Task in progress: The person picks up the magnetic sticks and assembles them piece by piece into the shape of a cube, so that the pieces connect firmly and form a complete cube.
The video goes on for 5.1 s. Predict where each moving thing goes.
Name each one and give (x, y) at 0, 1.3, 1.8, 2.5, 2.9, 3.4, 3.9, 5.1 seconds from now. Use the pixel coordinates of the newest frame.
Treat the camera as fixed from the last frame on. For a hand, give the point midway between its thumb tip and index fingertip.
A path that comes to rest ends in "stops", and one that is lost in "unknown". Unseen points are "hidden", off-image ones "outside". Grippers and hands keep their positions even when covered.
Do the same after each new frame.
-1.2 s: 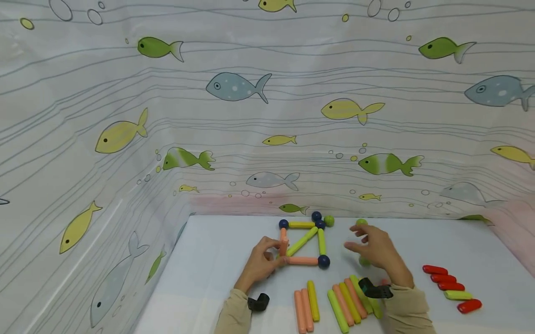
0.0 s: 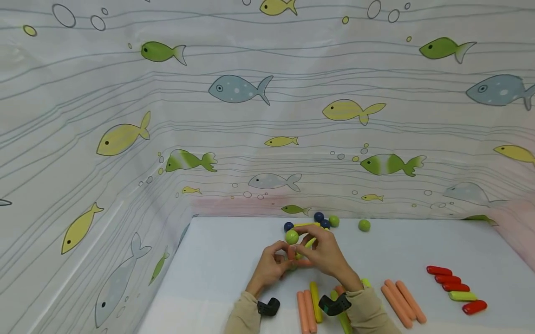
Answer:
yellow magnetic stick: (316, 302) (322, 312) (318, 245) (312, 229) stops
green magnetic ball: (364, 225) (364, 225) (364, 225) (364, 225) (364, 225) (364, 225) (364, 226) (337, 230)
left hand: (292, 258) (293, 235) (293, 239) (292, 235) (295, 238) (302, 238) stops
right hand: (288, 239) (305, 295) (325, 243) (320, 231) (320, 235) (326, 232) (358, 225) (329, 231)

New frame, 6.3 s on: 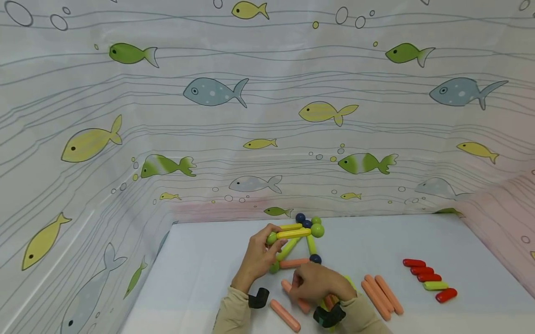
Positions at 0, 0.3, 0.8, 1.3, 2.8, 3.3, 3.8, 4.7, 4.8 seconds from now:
pink magnetic stick: (295, 296) (312, 257) (322, 245) (321, 245) (317, 247) (317, 246) (317, 247) (317, 240) (317, 240)
short red magnetic stick: (414, 263) (414, 263) (414, 263) (414, 263) (414, 263) hidden hidden (295, 259) (293, 257)
right hand: (291, 297) (306, 260) (315, 248) (311, 248) (321, 251) unknown

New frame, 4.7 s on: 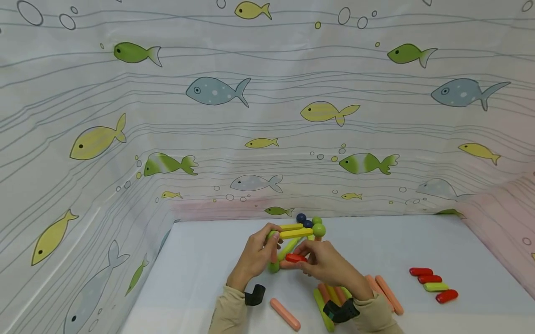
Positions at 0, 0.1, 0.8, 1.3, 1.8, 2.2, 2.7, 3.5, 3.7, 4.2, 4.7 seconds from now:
short red magnetic stick: (296, 258) (294, 256) (285, 247) stops
lime green magnetic stick: (324, 309) (324, 309) (324, 309) (324, 309) (324, 309) (322, 310) (302, 275) (302, 259) (301, 258) (304, 258) (313, 258)
right hand: (291, 262) (289, 261) (281, 252) (283, 249) (309, 293) (311, 305) (295, 281) (292, 262) (293, 261) (298, 262) (310, 260)

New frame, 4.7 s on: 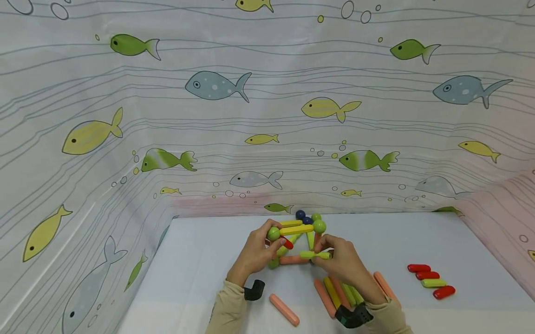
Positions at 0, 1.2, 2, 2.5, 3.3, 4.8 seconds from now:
green magnetic ball: (274, 233) (274, 234) (270, 234) (270, 234) (269, 233) (267, 204)
yellow magnetic stick: (297, 229) (296, 230) (292, 229) (293, 229) (292, 229) (272, 222)
pink magnetic stick: (318, 241) (317, 239) (315, 239) (315, 238) (315, 242) (272, 257)
short red magnetic stick: (287, 243) (286, 243) (284, 242) (283, 241) (282, 241) (267, 224)
lime green magnetic stick: (314, 255) (301, 254) (297, 250) (295, 248) (302, 250) hidden
left hand: (280, 237) (280, 238) (277, 237) (277, 237) (272, 239) (272, 223)
right hand: (310, 257) (297, 257) (295, 253) (294, 251) (306, 256) (309, 284)

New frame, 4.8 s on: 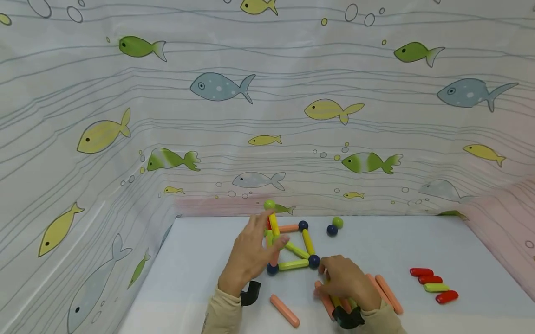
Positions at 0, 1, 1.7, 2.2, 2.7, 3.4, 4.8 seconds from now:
pink magnetic stick: (325, 300) (301, 238) (293, 238) stops
green magnetic ball: (338, 223) (338, 223) (338, 223) (403, 238) (345, 222) (306, 227) (312, 251)
dark blue magnetic ball: (332, 230) (332, 230) (332, 230) (344, 229) (358, 227) (322, 237) (331, 243)
left hand: (274, 224) (272, 243) (280, 243) stops
right hand: (310, 285) (304, 238) (327, 225) (394, 232) (341, 225) (307, 238) (330, 233)

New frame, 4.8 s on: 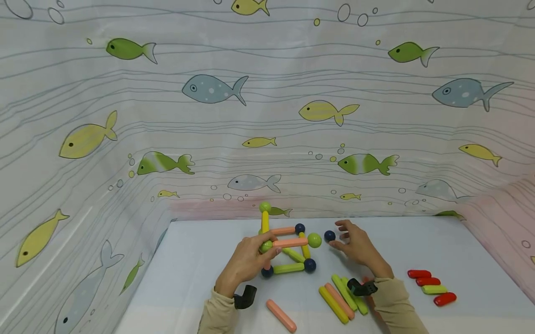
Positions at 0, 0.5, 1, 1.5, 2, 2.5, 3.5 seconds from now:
green magnetic ball: (314, 240) (314, 236) (313, 239) (310, 238) (309, 240) (307, 239) (303, 238)
yellow magnetic stick: (334, 304) (334, 304) (326, 297) (315, 256) (311, 252) stops
right hand: (329, 235) (321, 283) (318, 293) (307, 253) (304, 249) (302, 250) (280, 318)

